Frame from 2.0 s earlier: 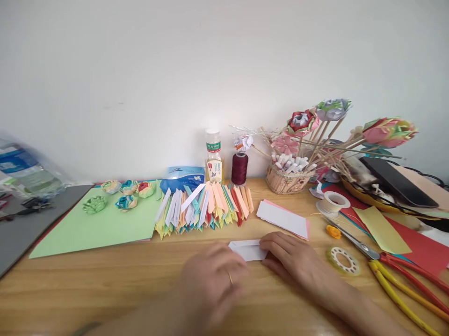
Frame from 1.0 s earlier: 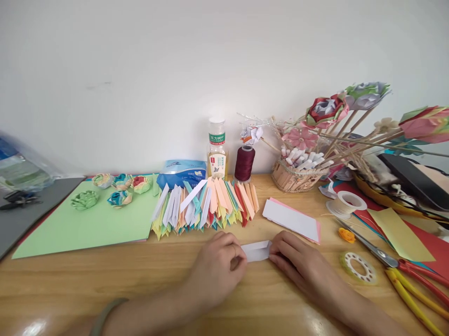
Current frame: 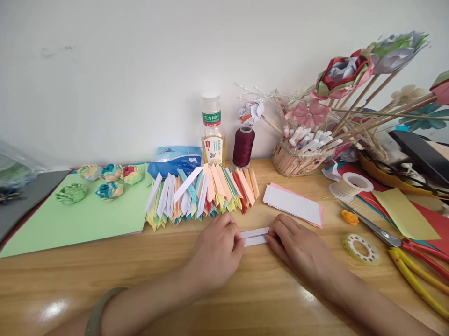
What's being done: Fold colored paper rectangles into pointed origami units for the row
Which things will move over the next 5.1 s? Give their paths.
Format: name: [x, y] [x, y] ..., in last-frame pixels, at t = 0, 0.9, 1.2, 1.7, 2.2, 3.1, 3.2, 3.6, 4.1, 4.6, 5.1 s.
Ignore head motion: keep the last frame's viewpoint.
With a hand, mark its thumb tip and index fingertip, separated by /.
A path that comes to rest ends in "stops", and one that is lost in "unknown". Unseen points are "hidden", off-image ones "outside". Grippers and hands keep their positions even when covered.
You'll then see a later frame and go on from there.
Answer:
white folded paper unit: [255, 236] [255, 242] [256, 240] [255, 240] [256, 241] [260, 242] [260, 242] [259, 247] [253, 249] stops
left hand: [237, 237]/[238, 245] [257, 274]/[256, 248] [256, 277]/[255, 251] [248, 276]/[260, 256] [247, 284]/[256, 261] [248, 274]/[256, 259] [248, 273]/[255, 260] [244, 262]/[251, 262] [245, 249]/[244, 253] [238, 242]/[238, 245] [237, 243]/[239, 248]
right hand: [270, 232]/[273, 241] [272, 269]/[252, 240] [276, 270]/[254, 240] [278, 280]/[254, 241] [282, 275]/[259, 238] [285, 254]/[264, 239] [285, 252]/[265, 237] [282, 257]/[269, 241] [267, 248]/[262, 252] [263, 236]/[266, 243] [266, 241]/[268, 243]

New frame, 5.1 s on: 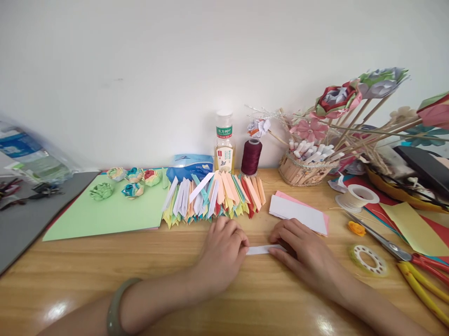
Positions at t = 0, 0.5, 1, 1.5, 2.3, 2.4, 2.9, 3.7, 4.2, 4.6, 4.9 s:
white folded paper unit: [258, 250] [257, 250] [261, 259] [265, 263] [202, 172] [198, 178] [195, 182] stops
white paper rectangle: [297, 214] [297, 214] [297, 214] [297, 214] [297, 213] [297, 213] [295, 211] [271, 241] [263, 256] [264, 259] [266, 261]
left hand: [244, 245]/[246, 250] [249, 251]/[249, 250] [262, 254]/[258, 259] [258, 258]/[256, 260] [190, 178]/[177, 191] [183, 176]/[176, 182] [187, 181]/[190, 176] [261, 264]/[270, 251] [247, 264]/[249, 268] [243, 260]/[255, 254] [244, 260]/[255, 268]
right hand: [271, 244]/[273, 246] [266, 249]/[266, 253] [265, 260]/[264, 264] [277, 258]/[276, 269] [311, 224]/[306, 226] [315, 222]/[311, 224] [301, 222]/[299, 211] [290, 261]/[272, 254] [286, 260]/[281, 265] [283, 247]/[282, 245] [284, 246]/[286, 244]

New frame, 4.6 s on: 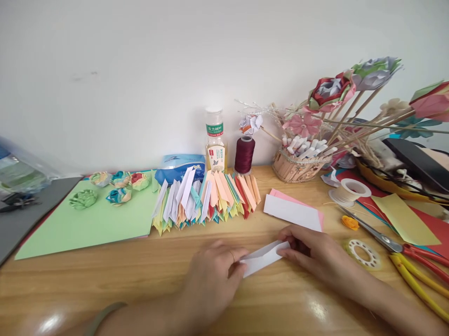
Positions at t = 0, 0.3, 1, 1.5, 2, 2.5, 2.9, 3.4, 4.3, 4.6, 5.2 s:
white paper rectangle: [261, 259] [262, 258] [261, 257] [261, 256] [264, 254] [264, 253] [260, 253] [263, 254] [262, 254] [264, 254] [276, 271]
left hand: [240, 264]/[251, 257] [241, 264]/[251, 272] [242, 258]/[252, 268] [237, 259]/[245, 267] [235, 260]/[259, 251] [241, 269]/[265, 255] [242, 269]/[267, 252] [246, 277]/[266, 255] [227, 286]/[238, 265] [224, 285]/[238, 265] [196, 277]/[239, 268]
right hand: [279, 247]/[279, 245] [281, 245]/[282, 243] [279, 243]/[284, 246] [281, 245]/[282, 246] [281, 245]/[281, 243] [290, 240]/[290, 244] [293, 267]/[274, 261] [298, 288]/[269, 261] [311, 286]/[277, 263] [323, 270]/[289, 258] [337, 266]/[297, 260]

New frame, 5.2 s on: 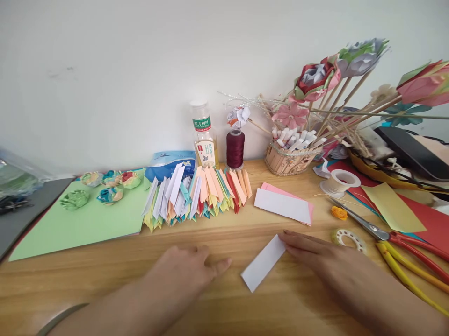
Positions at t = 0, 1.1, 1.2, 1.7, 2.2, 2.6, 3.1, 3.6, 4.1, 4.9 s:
white paper rectangle: [264, 262] [250, 245] [251, 244] [244, 244] [247, 244] [244, 244] [247, 241] [254, 241] [254, 252] [257, 245]
left hand: [186, 270]/[229, 260] [240, 270]/[253, 256] [241, 269]/[255, 258] [242, 262]/[246, 236] [236, 253]/[245, 233] [238, 255]/[248, 231] [239, 261]/[250, 228] [241, 256]/[252, 238] [249, 273]/[252, 239] [234, 256]/[239, 252]
right hand: [322, 255]/[285, 251] [262, 278]/[243, 245] [263, 277]/[243, 244] [256, 274]/[235, 248] [256, 271]/[234, 246] [256, 273]/[236, 246] [255, 269]/[239, 244] [256, 263]/[251, 262] [258, 262]/[252, 267] [259, 262]/[250, 263]

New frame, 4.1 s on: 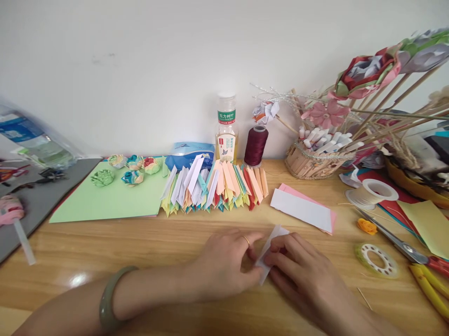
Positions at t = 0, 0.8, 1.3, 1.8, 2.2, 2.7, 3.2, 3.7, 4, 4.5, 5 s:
white paper rectangle: [269, 252] [272, 245] [271, 245] [268, 244] [266, 243] [265, 243] [265, 243] [270, 244] [265, 248] [276, 279] [278, 282]
left hand: [261, 271]/[267, 239] [246, 252]/[252, 249] [244, 252]/[253, 244] [247, 259]/[250, 262] [242, 279]/[255, 263] [238, 278]/[254, 264] [241, 274]/[255, 263] [241, 268]/[250, 257] [245, 258]/[249, 243] [250, 252]/[251, 251] [250, 255]/[246, 259]
right hand: [273, 262]/[265, 266] [273, 262]/[262, 262] [265, 267]/[262, 272] [266, 256]/[266, 267] [267, 253]/[269, 265] [267, 251]/[268, 263] [269, 254]/[268, 263] [276, 273]/[258, 271] [268, 305]/[246, 273] [266, 245]/[266, 247] [268, 248]/[260, 249]

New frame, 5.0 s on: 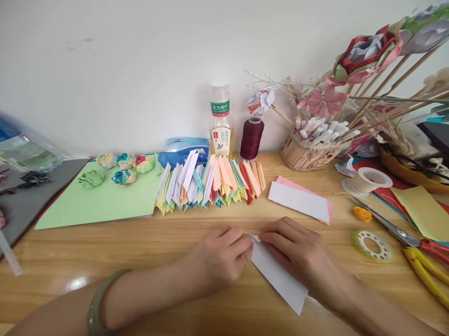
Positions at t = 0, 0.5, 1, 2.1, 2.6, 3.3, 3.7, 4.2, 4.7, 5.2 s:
white paper rectangle: [279, 274] [278, 275] [279, 274] [266, 241] [268, 235] [265, 232] [264, 231] [265, 230] [267, 231] [266, 268]
left hand: [250, 249]/[246, 254] [250, 249]/[252, 245] [248, 250]/[252, 245] [257, 268]/[264, 260] [251, 266]/[260, 258] [257, 268]/[257, 267] [257, 269]/[255, 271] [262, 271]/[264, 264] [256, 260]/[258, 255] [251, 245]/[259, 241]
right hand: [268, 242]/[260, 243] [275, 249]/[260, 248] [280, 252]/[266, 254] [282, 248]/[280, 258] [280, 258]/[271, 263] [273, 246]/[280, 254] [273, 242]/[281, 253] [275, 242]/[280, 252] [291, 255]/[273, 263] [286, 238]/[268, 226]

